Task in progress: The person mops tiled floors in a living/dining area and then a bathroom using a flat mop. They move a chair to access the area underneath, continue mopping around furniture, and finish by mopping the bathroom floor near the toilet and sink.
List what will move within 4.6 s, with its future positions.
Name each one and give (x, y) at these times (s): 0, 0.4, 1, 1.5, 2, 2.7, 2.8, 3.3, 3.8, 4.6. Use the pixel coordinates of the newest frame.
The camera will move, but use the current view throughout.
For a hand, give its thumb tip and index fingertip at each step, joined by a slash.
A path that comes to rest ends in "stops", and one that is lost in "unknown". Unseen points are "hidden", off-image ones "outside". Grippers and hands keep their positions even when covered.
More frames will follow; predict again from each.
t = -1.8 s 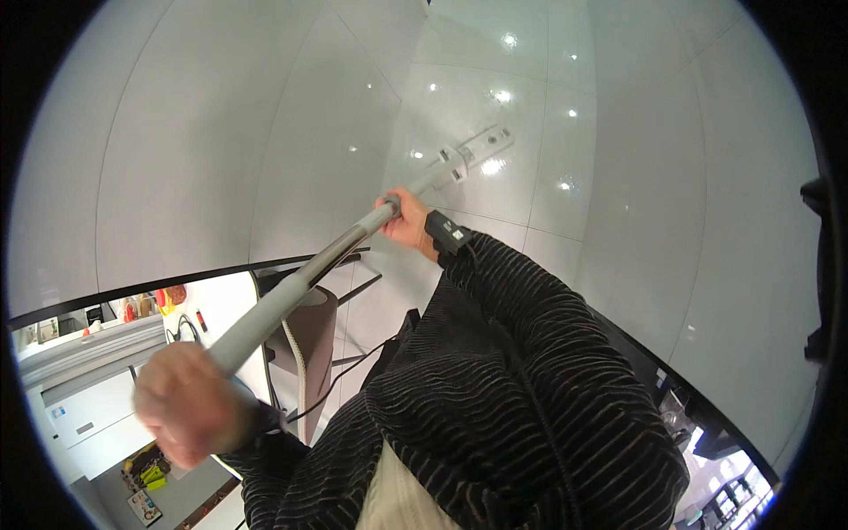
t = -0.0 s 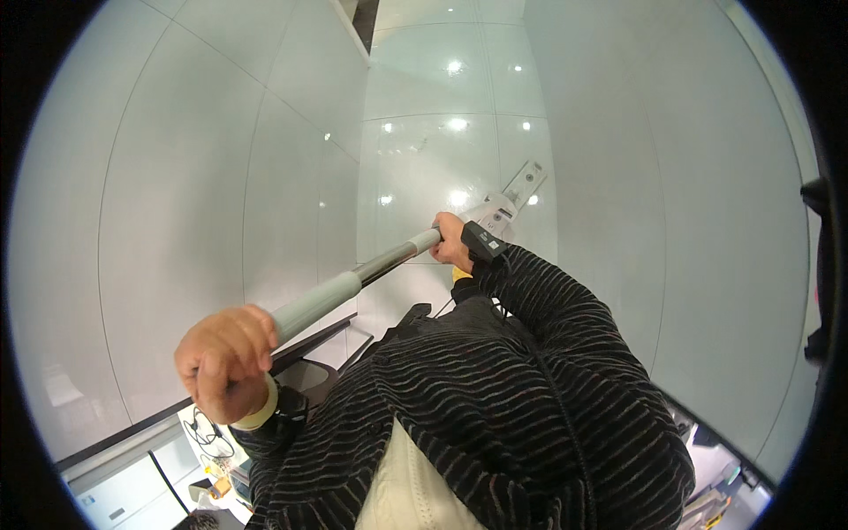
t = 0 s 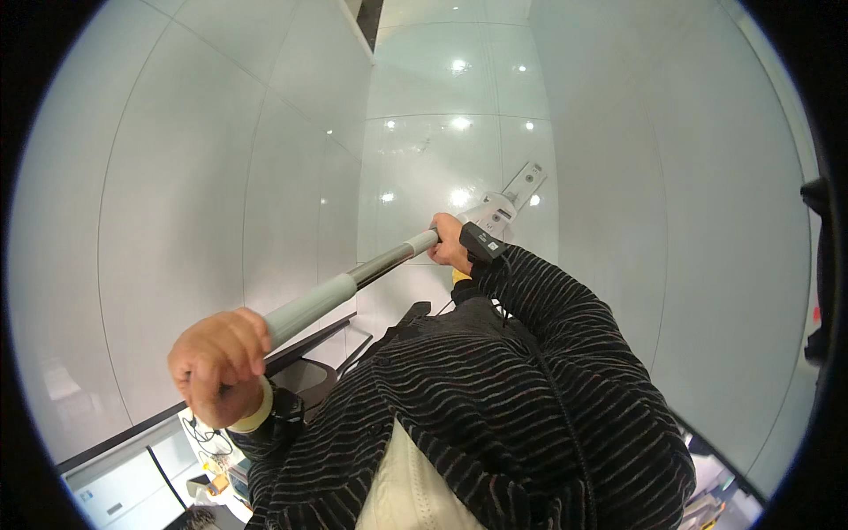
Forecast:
long-handled flat mop: (419, 244) (426, 203) (439, 188) (435, 192) (427, 192) (464, 217) (465, 211) (462, 184) (496, 87) (749, 349)
left hand: (209, 360)/(229, 388) (220, 371)/(224, 391) (374, 333)/(361, 327) (371, 322)/(355, 317) (351, 301)/(344, 302) (230, 178)/(241, 205) (257, 160)/(266, 184) (257, 80)/(256, 112) unknown
right hand: (432, 223)/(434, 228) (416, 192)/(413, 198) (434, 166)/(429, 174) (441, 172)/(436, 182) (434, 176)/(431, 182) (472, 224)/(470, 230) (477, 221)/(477, 227) (484, 204)/(482, 212) (477, 145)/(478, 155) (474, 158)/(470, 180)

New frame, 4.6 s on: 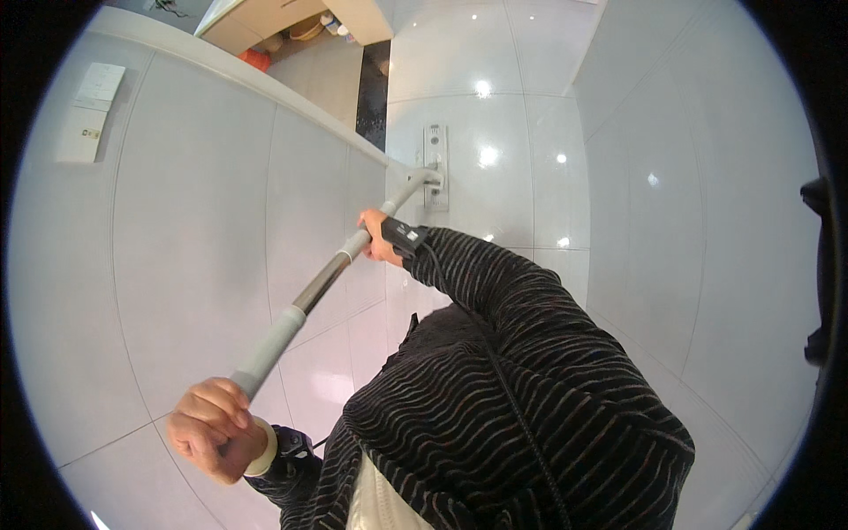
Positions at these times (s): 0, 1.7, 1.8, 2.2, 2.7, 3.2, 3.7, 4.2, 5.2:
long-handled flat mop: (354, 245) (505, 337) (496, 375) (523, 392) (569, 440) (577, 472) (577, 506) (539, 524) (558, 294)
left hand: (210, 437)/(209, 439) (341, 491)/(352, 499) (356, 519)/(365, 524) outside outside outside outside outside outside/(571, 529)
right hand: (361, 221)/(367, 228) (506, 275)/(507, 277) (497, 326)/(499, 314) (490, 335)/(491, 327) (535, 366)/(530, 364) (543, 382)/(540, 385) (545, 454)/(544, 453) (510, 481)/(514, 478) (512, 255)/(512, 259)

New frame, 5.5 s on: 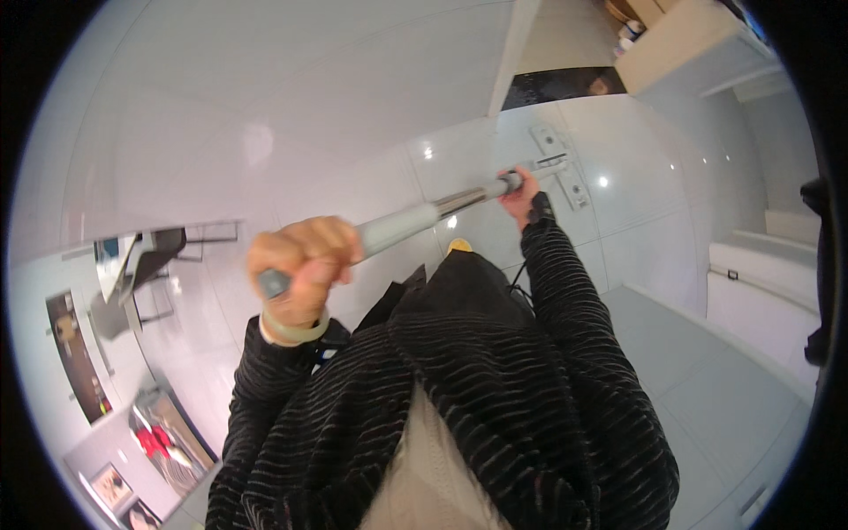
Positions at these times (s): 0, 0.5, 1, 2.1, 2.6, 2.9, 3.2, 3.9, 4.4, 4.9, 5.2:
long-handled flat mop: (490, 191) (397, 262) (306, 313) (503, 134) (452, 200) (530, 199) (573, 138) (597, 44) outside outside outside
left hand: (323, 261)/(300, 272) (202, 385)/(210, 394) (168, 463)/(187, 472) (332, 172)/(332, 199) (167, 289)/(183, 309) (339, 300)/(325, 274) (588, 139)/(534, 133) (678, 52)/(656, 33) outside outside outside
right hand: (515, 167)/(509, 169) (440, 213)/(439, 219) (337, 254)/(339, 258) (500, 123)/(498, 127) (464, 178)/(458, 188) (516, 186)/(515, 196) (543, 137)/(546, 149) (554, 57)/(550, 64) (542, 13)/(540, 20) outside outside

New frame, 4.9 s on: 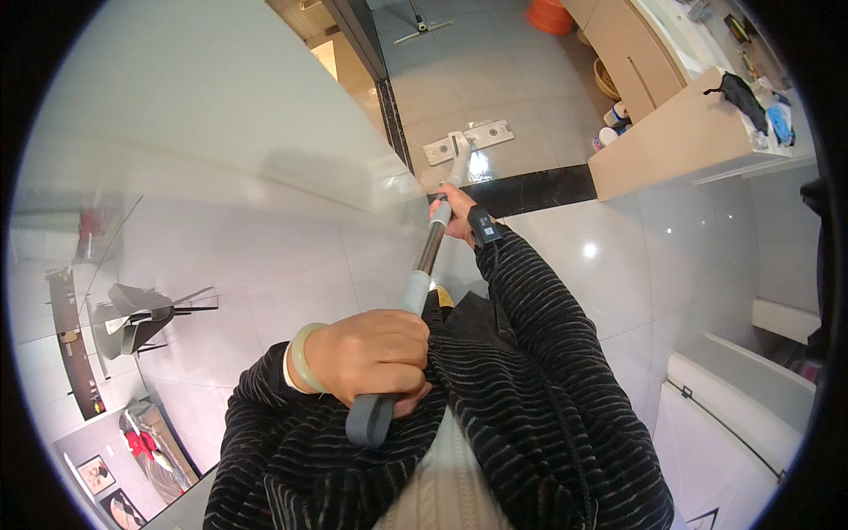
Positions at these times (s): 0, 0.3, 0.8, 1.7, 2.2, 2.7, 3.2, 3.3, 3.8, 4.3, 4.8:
long-handled flat mop: (439, 219) (463, 175) (525, 119) (471, 69) (550, 54) (554, 57) (459, 39) (455, 38) (472, 16) (444, 8) (462, 15)
left hand: (419, 378)/(407, 379) (491, 306)/(484, 306) (571, 207)/(578, 196) (518, 39)/(508, 30) outside outside outside outside outside outside outside
right hand: (438, 187)/(435, 195) (445, 158)/(442, 168) (490, 132)/(482, 141) (450, 88)/(442, 98) (511, 89)/(508, 100) (524, 90)/(522, 100) (439, 76)/(441, 86) (434, 73)/(437, 83) (469, 63)/(473, 72) (434, 53)/(439, 67) (457, 60)/(460, 72)

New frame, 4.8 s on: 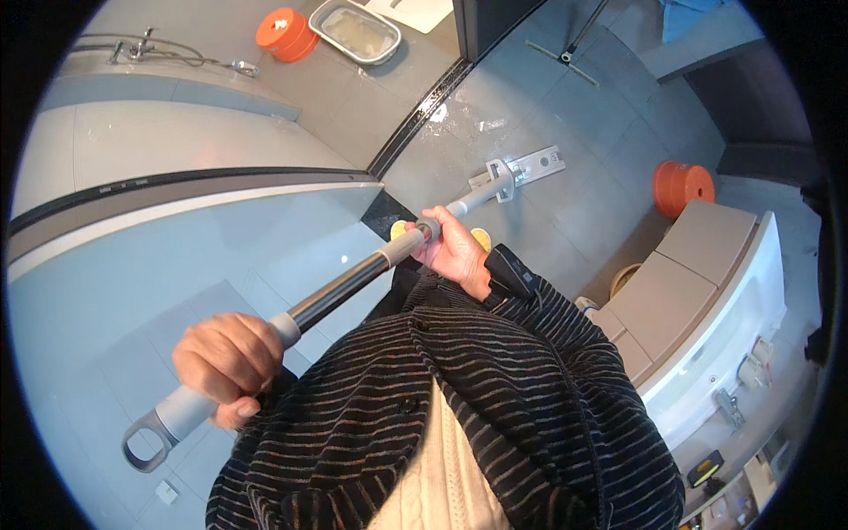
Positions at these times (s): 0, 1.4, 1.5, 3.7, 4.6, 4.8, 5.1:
long-handled flat mop: (403, 246) (481, 206) (485, 203) (390, 226) (340, 253) (323, 256) (267, 234)
left hand: (257, 404)/(233, 396) (227, 331)/(222, 335) (226, 326)/(225, 331) (258, 343)/(261, 344) (162, 473)/(176, 480) (162, 483)/(175, 489) (153, 483)/(168, 480)
right hand: (427, 209)/(418, 221) (528, 179)/(523, 174) (532, 174)/(533, 166) (425, 166)/(424, 174) (421, 158)/(422, 165) (401, 164)/(403, 170) (344, 138)/(346, 144)

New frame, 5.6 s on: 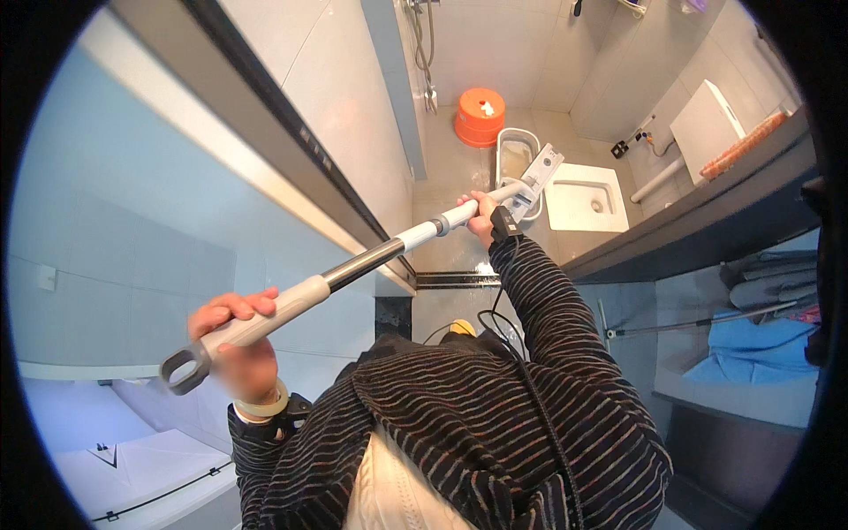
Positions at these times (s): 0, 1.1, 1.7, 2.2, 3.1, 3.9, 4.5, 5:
long-handled flat mop: (419, 235) (466, 217) (462, 213) (464, 221) (468, 221) (468, 214) (468, 208) (468, 204)
left hand: (225, 357)/(225, 311) (439, 268)/(433, 257) (431, 267)/(422, 255) (421, 269)/(414, 258) (433, 257)/(424, 248) (419, 258)/(413, 252) (419, 248)/(415, 242) (418, 247)/(413, 239)
right hand: (474, 192)/(472, 196) (464, 210)/(463, 210) (462, 208)/(462, 208) (461, 215)/(460, 215) (461, 219)/(459, 220) (462, 214)/(458, 217) stops

